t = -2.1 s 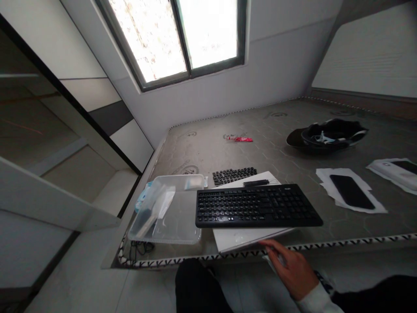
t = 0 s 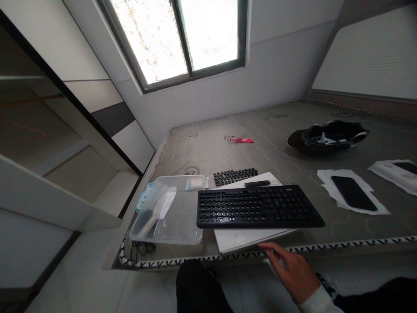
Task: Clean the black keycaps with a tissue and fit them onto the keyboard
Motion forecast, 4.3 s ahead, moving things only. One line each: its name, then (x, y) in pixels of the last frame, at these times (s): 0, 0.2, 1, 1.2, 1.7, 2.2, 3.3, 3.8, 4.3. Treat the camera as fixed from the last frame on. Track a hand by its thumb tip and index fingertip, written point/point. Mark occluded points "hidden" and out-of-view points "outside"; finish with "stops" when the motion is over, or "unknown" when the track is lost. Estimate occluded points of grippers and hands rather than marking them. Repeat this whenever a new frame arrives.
white tissue: (274, 262) (274, 262) (294, 251) (311, 253) (295, 247) (267, 238) (231, 224) (231, 221) (230, 208)

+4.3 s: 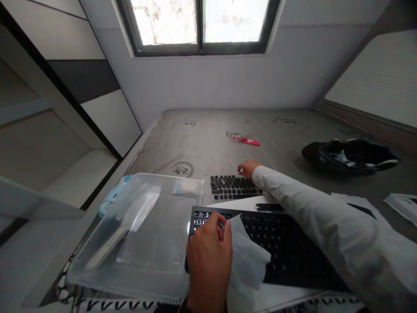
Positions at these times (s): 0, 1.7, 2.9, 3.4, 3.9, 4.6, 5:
white tissue: (246, 260) (275, 300) hidden hidden hidden hidden hidden
left hand: (227, 225)/(226, 228) (249, 247)/(248, 249) unknown
right hand: (240, 174)/(239, 172) (300, 208)/(294, 205) unknown

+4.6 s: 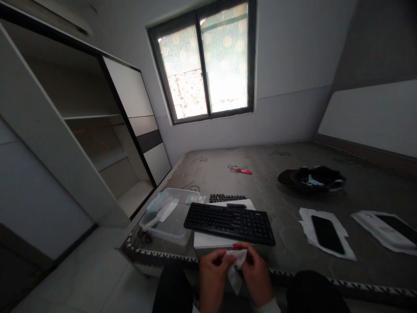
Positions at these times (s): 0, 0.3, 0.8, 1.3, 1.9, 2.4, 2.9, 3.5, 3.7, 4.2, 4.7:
white tissue: (235, 268) (237, 270) (230, 274) (230, 271) (237, 271) (236, 270) (243, 271) (243, 271) (243, 272) (242, 273) (244, 277)
left hand: (234, 254)/(234, 253) (232, 254)/(236, 249) (230, 260)/(231, 256) (226, 254)/(230, 250) (235, 252)/(237, 251) (237, 254)/(231, 256) (236, 251)/(240, 252) (242, 258)/(239, 252) (239, 255)/(237, 251) (240, 258)/(242, 253) (240, 263)/(245, 255)
right hand: (240, 258)/(234, 247) (241, 252)/(235, 244) (226, 260)/(223, 254) (229, 260)/(228, 256) (237, 258)/(232, 256) (235, 257)/(230, 253) (241, 254)/(241, 254) (239, 256)/(238, 254) (239, 256)/(237, 252) (243, 260)/(237, 251) (241, 266)/(236, 264)

